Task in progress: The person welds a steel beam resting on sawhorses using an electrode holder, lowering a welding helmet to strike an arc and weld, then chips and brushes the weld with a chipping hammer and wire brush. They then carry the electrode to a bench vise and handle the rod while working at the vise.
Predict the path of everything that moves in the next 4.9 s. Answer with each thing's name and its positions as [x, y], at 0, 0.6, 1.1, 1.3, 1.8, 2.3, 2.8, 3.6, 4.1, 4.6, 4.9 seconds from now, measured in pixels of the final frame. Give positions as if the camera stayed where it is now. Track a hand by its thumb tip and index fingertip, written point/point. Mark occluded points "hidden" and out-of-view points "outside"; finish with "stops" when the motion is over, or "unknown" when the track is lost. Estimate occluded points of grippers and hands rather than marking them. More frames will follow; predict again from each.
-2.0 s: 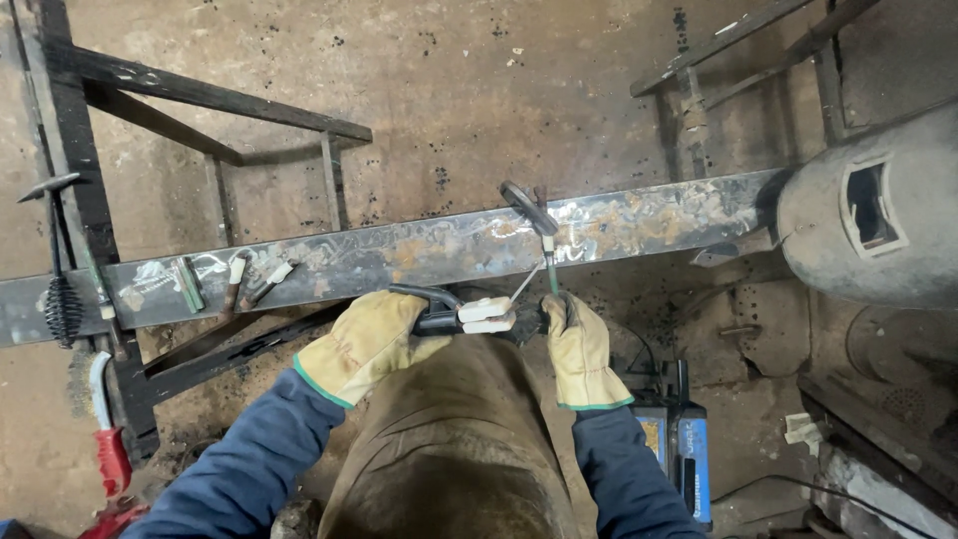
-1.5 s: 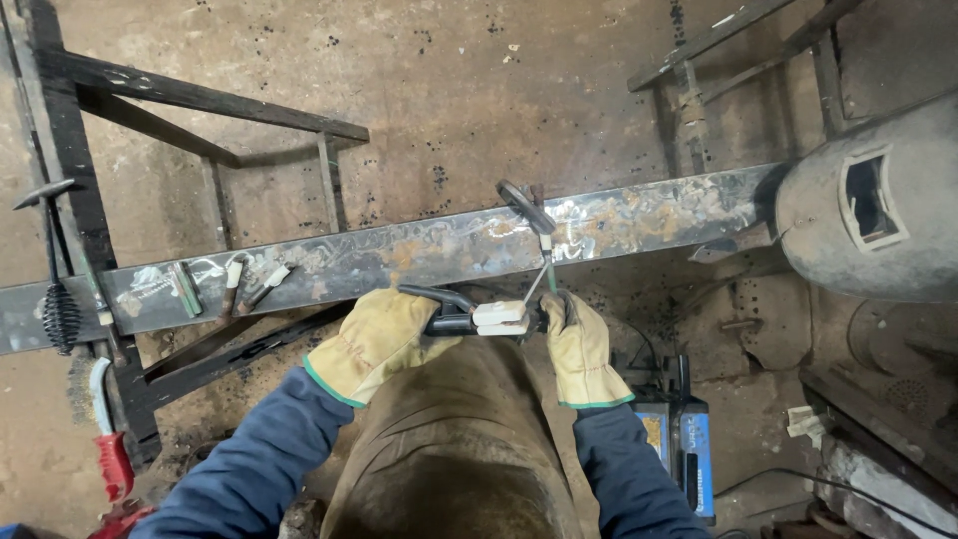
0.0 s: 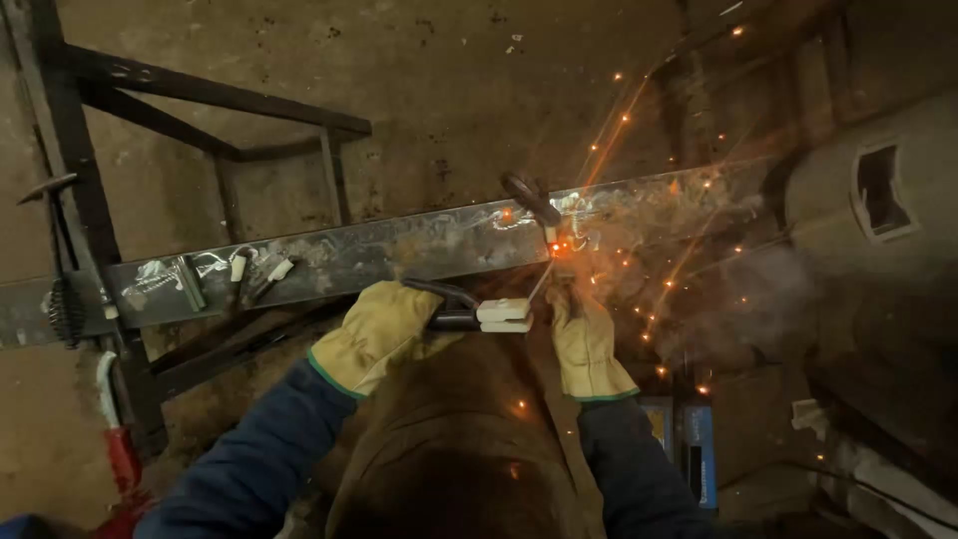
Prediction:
black and white electrode holder: [464, 317] [465, 313] [467, 313] [464, 311] [458, 308] [462, 317] [466, 315] [468, 311] [372, 215] [370, 243] [370, 243]
green and white metal rod workpiece: [552, 244] [555, 252] [554, 251] [555, 251] [555, 251] [556, 251] [558, 252] [557, 253] [559, 248] [580, 246] [587, 261]
left hand: [431, 314]/[444, 291] [459, 327]/[449, 301] [460, 325]/[450, 299] [458, 323]/[451, 296] [449, 323]/[449, 294] [451, 327]/[458, 289] [459, 330]/[457, 304] [464, 328]/[458, 295] [387, 246]/[355, 256] [78, 268]/[74, 303] [36, 289]/[28, 318]
right hand: [558, 298]/[556, 289] [558, 294]/[556, 290] [559, 294]/[557, 290] [560, 295]/[559, 290] [561, 300]/[563, 290] [559, 297]/[564, 281] [560, 294]/[559, 292] [561, 295]/[561, 293] [560, 298]/[563, 290] [588, 291]/[585, 285] [591, 309]/[591, 297]

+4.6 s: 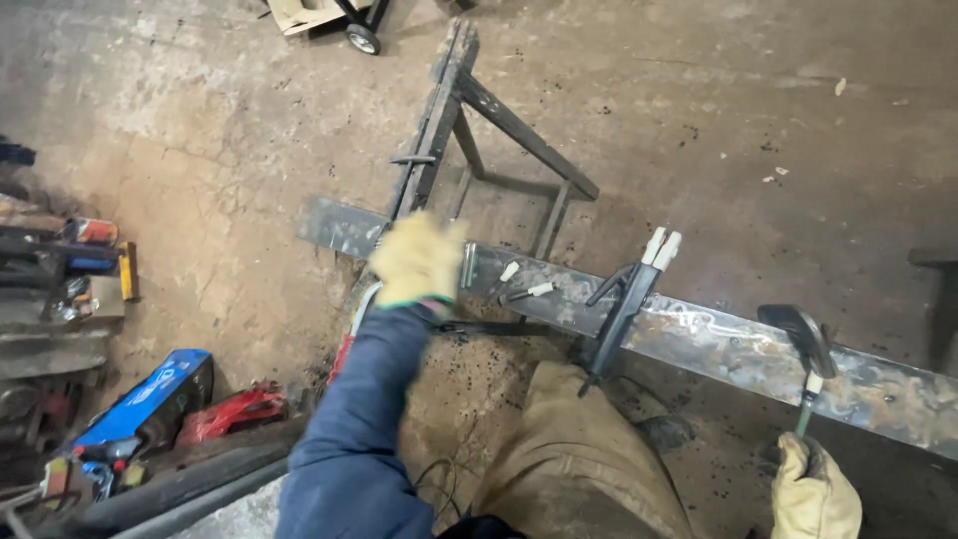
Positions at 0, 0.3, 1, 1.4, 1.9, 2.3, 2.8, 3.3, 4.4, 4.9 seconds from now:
spring-handled chipping hammer: [404, 195] [399, 205] [505, 334] [701, 389] [744, 422] [754, 422] [754, 422] [763, 424] [781, 423] [783, 421]
green and white metal rod workpiece: [808, 400] [813, 419] [796, 392] [806, 396] [807, 397] [811, 395] [807, 395] [809, 397] [812, 395] [817, 392]
left hand: [467, 226]/[439, 245] [396, 222]/[375, 237] [529, 307]/[535, 310] [682, 429]/[683, 411] [726, 447]/[731, 418] [733, 445]/[736, 420] [731, 443]/[734, 419] [733, 444]/[738, 418] [738, 441]/[739, 417] [743, 438]/[739, 421]
right hand: [799, 450]/[795, 442] [799, 471]/[799, 458] [781, 437]/[780, 432] [791, 443]/[788, 437] [788, 442]/[788, 435] [791, 439]/[790, 435] stops

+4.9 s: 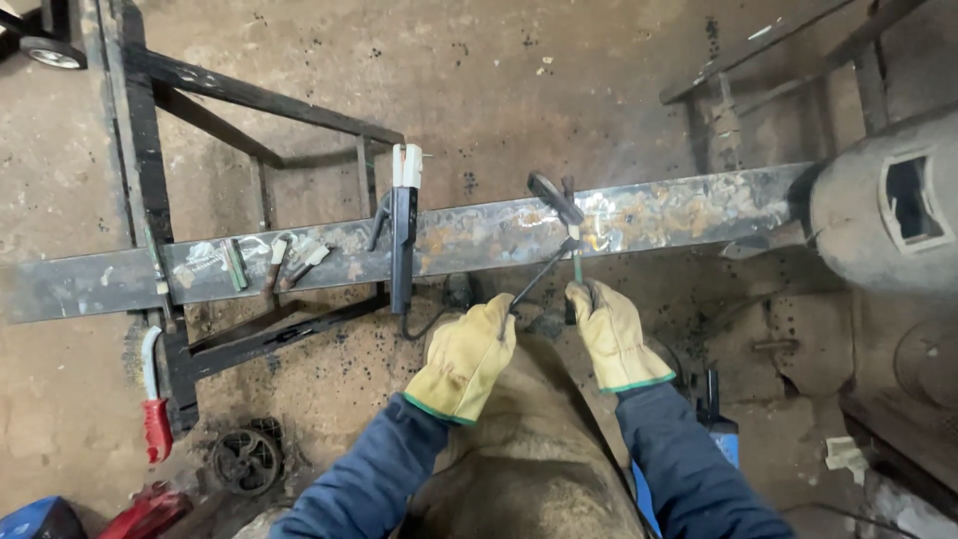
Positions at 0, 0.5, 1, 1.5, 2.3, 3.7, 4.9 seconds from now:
black and white electrode holder: [403, 225] [403, 225] [403, 225] [403, 225] [403, 225] [447, 296] [491, 303]
spring-handled chipping hammer: [525, 289] [523, 289] [530, 292] [314, 291] [110, 265] stops
green and white metal rod workpiece: [576, 249] [575, 252] [574, 249] [581, 249] [581, 267] [573, 264] [574, 263]
left hand: [511, 318]/[508, 305] [506, 320]/[504, 304] [510, 318]/[507, 302] [290, 314]/[273, 295] [155, 247]/[137, 261] [451, 310]/[442, 285] [477, 321]/[473, 296]

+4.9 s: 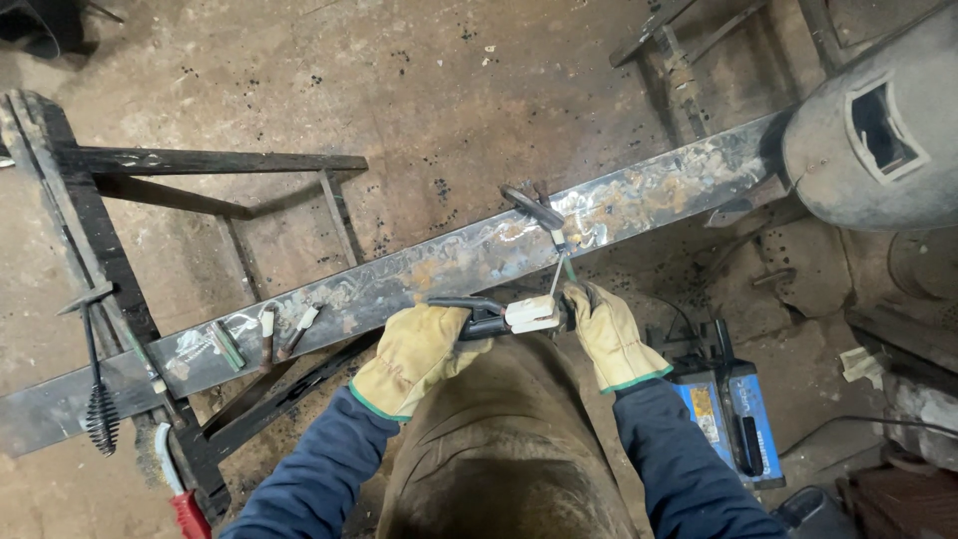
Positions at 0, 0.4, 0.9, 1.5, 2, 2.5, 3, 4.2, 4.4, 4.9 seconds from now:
black and white electrode holder: [493, 322] [467, 310] [435, 295] [397, 277] [365, 256] [358, 240] stops
dark metal C-clamp: [531, 207] [531, 207] [531, 207] [531, 207] [531, 207] [531, 207] [532, 204] [521, 202] [526, 206] [504, 225]
left hand: [483, 346]/[473, 322] [474, 344]/[465, 318] [461, 350]/[453, 315] [423, 302]/[404, 284] [394, 276]/[355, 284] [475, 242]/[432, 229] [515, 202]/[510, 160] [498, 202]/[503, 177] [508, 203]/[513, 186] [501, 224]/[492, 204]
right hand: [579, 293]/[571, 289] [576, 296]/[570, 292] [576, 292]/[571, 290] [574, 291]/[573, 287] [574, 294]/[574, 290] [594, 307]/[583, 298] [555, 227]/[548, 233] [538, 273]/[548, 241] [549, 314]/[566, 269] [581, 299]/[578, 293]

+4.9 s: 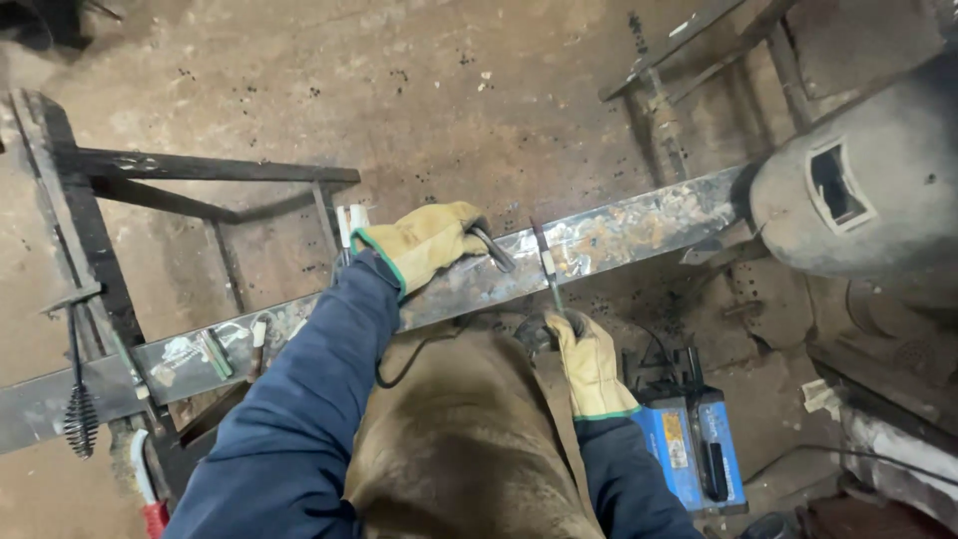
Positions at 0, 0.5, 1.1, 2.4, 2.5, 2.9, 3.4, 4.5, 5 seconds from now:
dark metal C-clamp: [493, 247] [495, 250] [498, 256] [498, 256] [505, 256] [494, 266] [523, 256] [540, 246] [532, 233]
green and white metal rod workpiece: [551, 274] [565, 313] [525, 212] [550, 279] stops
left hand: [490, 246]/[483, 228] [512, 323]/[519, 263] [527, 287]/[520, 276] [523, 233]/[524, 206] [502, 231]/[505, 213] [491, 245]/[483, 244] [481, 253]/[487, 242] [499, 248]/[503, 238] [502, 237]/[502, 232]
right hand: [559, 320]/[557, 314] [607, 351]/[601, 345] [520, 307]/[518, 280] [570, 330]/[561, 319] [570, 329]/[560, 320] [571, 324]/[564, 316] [567, 322]/[558, 318] [586, 318]/[563, 323] [541, 300]/[539, 300]

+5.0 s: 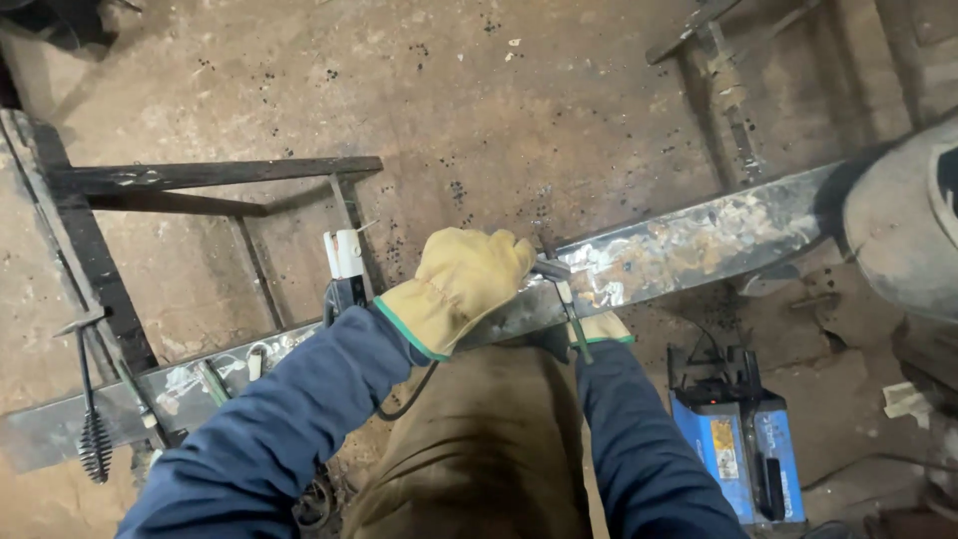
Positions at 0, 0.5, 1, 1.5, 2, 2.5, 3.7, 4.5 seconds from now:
black and white electrode holder: [347, 292] [347, 292] [347, 292] [347, 292] [347, 292] [347, 292] [347, 292] [320, 337]
left hand: [515, 265]/[516, 255] [510, 267]/[517, 259] [517, 263]/[523, 254] [513, 266]/[518, 261] [512, 267]/[515, 259] [508, 266]/[510, 263] [445, 294]/[421, 281] [364, 357]/[350, 362]
right hand: [574, 305]/[573, 302] [597, 276]/[589, 269] [596, 283]/[584, 275] [601, 275]/[592, 266] [599, 298]/[585, 286] [624, 332]/[605, 316] [693, 287]/[663, 274] [801, 278]/[780, 285]

